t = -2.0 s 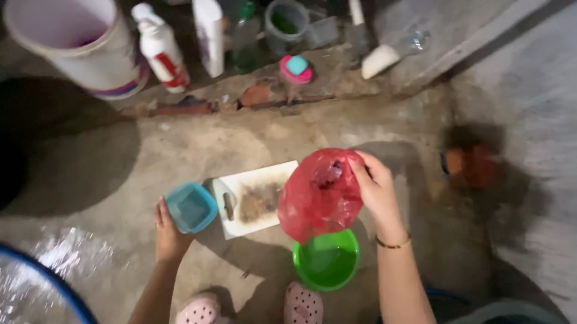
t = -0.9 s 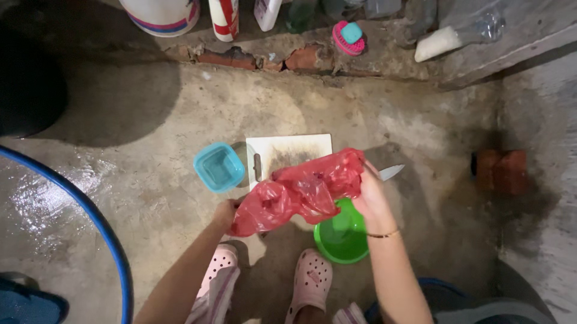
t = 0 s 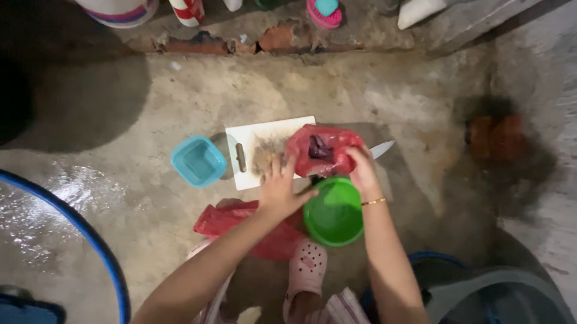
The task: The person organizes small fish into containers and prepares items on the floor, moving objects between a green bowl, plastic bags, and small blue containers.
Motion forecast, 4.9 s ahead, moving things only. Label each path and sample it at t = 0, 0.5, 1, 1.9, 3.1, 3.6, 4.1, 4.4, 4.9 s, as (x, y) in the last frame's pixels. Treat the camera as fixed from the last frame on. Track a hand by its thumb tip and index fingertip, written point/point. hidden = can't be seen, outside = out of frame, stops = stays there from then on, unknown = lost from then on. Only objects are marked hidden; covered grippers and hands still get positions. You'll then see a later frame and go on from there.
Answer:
empty red plastic bag: (255, 230) (255, 230) (240, 228) (207, 228) (225, 219) (219, 210) (252, 119) (248, 87) (261, 97)
red plastic bag of squid: (325, 150) (299, 169) (292, 176) (301, 169) (301, 164) stops
left hand: (309, 187)/(289, 154) (273, 181)/(272, 165) (291, 244)/(263, 210) (164, 231)/(162, 223) (211, 221)/(204, 205) (220, 216)/(209, 201) (216, 127)/(205, 113) (205, 86)/(210, 85) (224, 90)/(220, 81)
right hand: (350, 148)/(346, 140) (339, 173)/(339, 164) (297, 233)/(290, 220) (296, 204)/(289, 181) (267, 233)/(265, 228) (262, 218)/(261, 209) (297, 93)/(288, 89) (285, 85)/(280, 84) (303, 78)/(292, 78)

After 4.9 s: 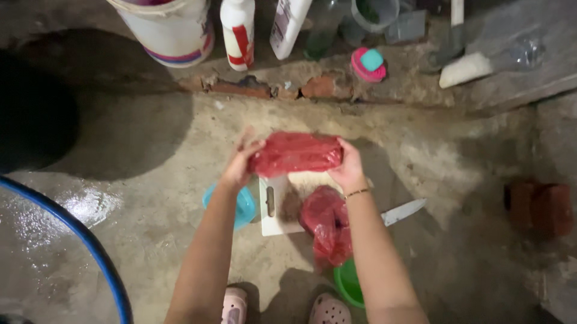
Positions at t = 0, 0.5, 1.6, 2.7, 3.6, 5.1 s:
red plastic bag of squid: (326, 223) (326, 223) (301, 257) (293, 276) (302, 273) (302, 273)
purple squid body: hidden hidden hidden hidden (293, 277) (306, 242)
left hand: (261, 144)/(258, 133) (291, 169)/(291, 166) (273, 234)/(281, 236) (260, 285)/(271, 252) (299, 279)/(300, 272) (308, 252)/(306, 235)
right hand: (338, 140)/(327, 138) (338, 150)/(352, 135) (328, 251)/(324, 240) (290, 299)/(294, 260) (308, 278)/(305, 267) (317, 245)/(314, 236)

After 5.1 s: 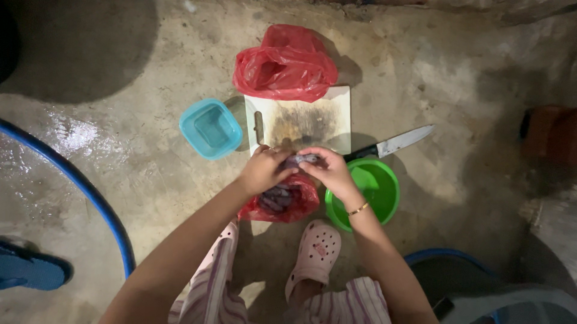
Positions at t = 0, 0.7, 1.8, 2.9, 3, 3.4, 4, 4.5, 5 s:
purple squid body: (292, 162) (285, 162) (288, 150) (283, 127) (282, 125) (274, 129) stops
squid head with tentacles: (311, 159) (334, 143) (315, 130) (317, 132) (321, 130) (323, 133) (304, 119) stops
left hand: (295, 172)/(293, 155) (290, 167)/(287, 161) (282, 156)/(283, 134) (277, 147)/(280, 119) (280, 148)/(279, 120) (311, 143)/(314, 121) (311, 120)/(307, 126) (307, 123)/(309, 122) (307, 120)/(304, 128)
right hand: (305, 164)/(301, 155) (326, 148)/(326, 139) (301, 148)/(303, 144) (326, 129)/(333, 112) (327, 140)/(332, 122) (323, 139)/(325, 129) (309, 138)/(310, 136) (314, 136)/(307, 138) (313, 139)/(306, 142)

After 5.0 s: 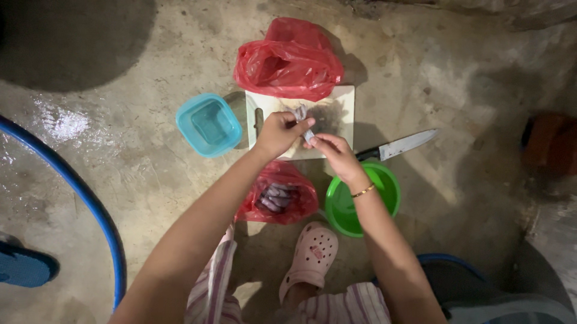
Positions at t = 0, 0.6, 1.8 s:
squid head with tentacles: (304, 122) (298, 110) (309, 119)
left hand: (310, 122)/(306, 130) (305, 111)/(301, 114) (264, 191)/(268, 182)
right hand: (314, 141)/(307, 144) (320, 145)/(314, 146) (298, 161)/(300, 152)

